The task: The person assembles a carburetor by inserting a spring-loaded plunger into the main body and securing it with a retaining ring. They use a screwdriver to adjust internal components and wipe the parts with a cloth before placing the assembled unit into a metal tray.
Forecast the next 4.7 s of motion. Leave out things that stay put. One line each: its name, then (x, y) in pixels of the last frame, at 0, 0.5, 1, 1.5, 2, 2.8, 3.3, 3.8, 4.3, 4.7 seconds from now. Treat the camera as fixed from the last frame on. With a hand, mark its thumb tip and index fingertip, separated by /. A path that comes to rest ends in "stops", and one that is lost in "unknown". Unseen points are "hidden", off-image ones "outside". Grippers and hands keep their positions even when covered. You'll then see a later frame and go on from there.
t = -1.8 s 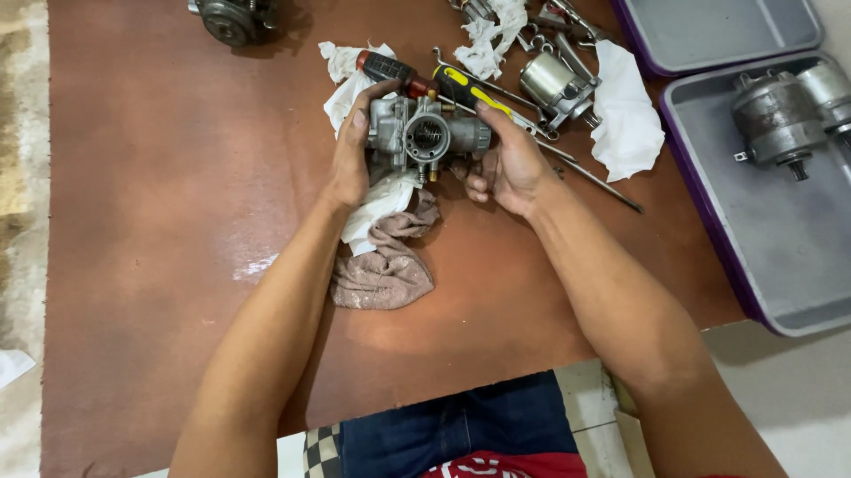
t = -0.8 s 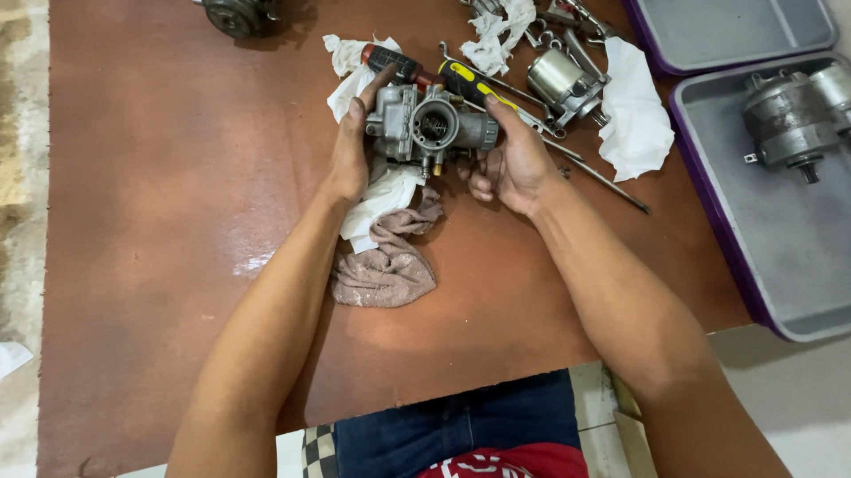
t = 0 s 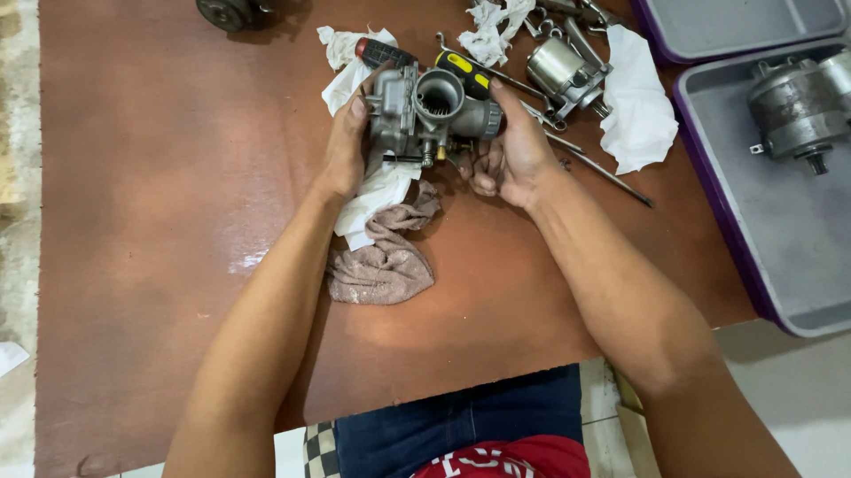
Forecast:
grey carburetor with ribbed round cap: (431, 112) (438, 112) (428, 127) (422, 124) (528, 34) (671, 4) outside (724, 1) (706, 14) (697, 5)
left hand: (358, 105)/(393, 64) (380, 114)/(408, 104) (397, 106)/(405, 92) (387, 97)/(403, 97) (302, 73)/(371, 53) (267, 80)/(346, 61) (270, 80)/(350, 64) (274, 80)/(353, 67) stops
right hand: (497, 81)/(452, 125) (506, 79)/(457, 124) (493, 84)/(450, 133) (479, 99)/(457, 111) (585, 48)/(526, 76) (698, 13)/outside outside (729, 6)/outside (709, 40)/outside (701, 36)/outside

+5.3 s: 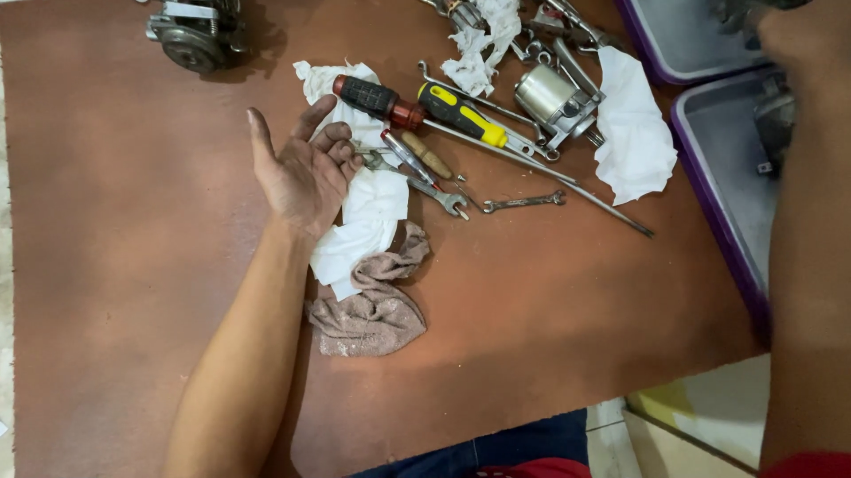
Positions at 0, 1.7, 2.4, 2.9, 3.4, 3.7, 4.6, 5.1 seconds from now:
grey carburetor with ribbed round cap: (751, 13) hidden hidden outside outside stops
grey carburetor with dark round bowl: (197, 29) (197, 29) (197, 29) (197, 29) (197, 29) (197, 29) (191, 36) (233, 39)
left hand: (242, 115)/(330, 101) (252, 120)/(334, 110) (245, 128)/(335, 116) (235, 120)/(323, 111) (243, 129)/(319, 113) (260, 127)/(321, 113) (250, 134)/(295, 111) (248, 134)/(282, 110)

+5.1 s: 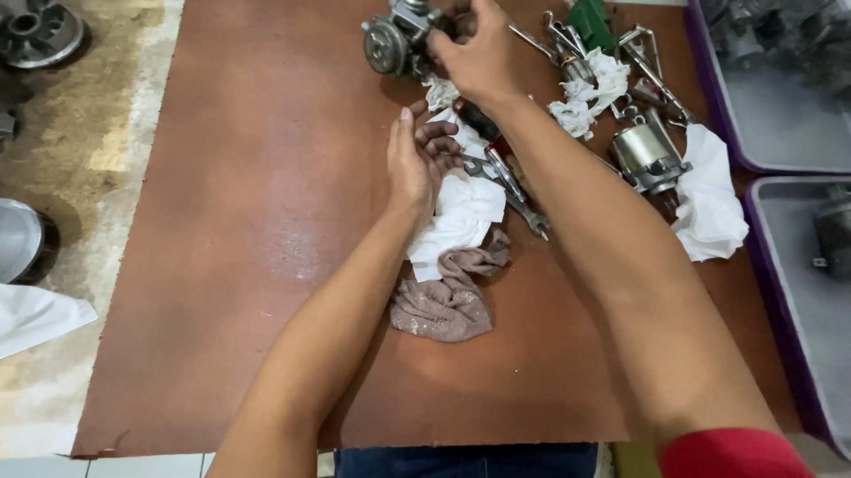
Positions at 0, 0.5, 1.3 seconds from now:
grey carburetor with dark round bowl: (406, 35) (466, 89) (466, 127)
left hand: (406, 112)/(429, 101) (388, 106)/(442, 100) (437, 117)/(464, 111)
right hand: (436, 37)/(445, 14) (499, 125)/(521, 100) (488, 188)/(503, 171)

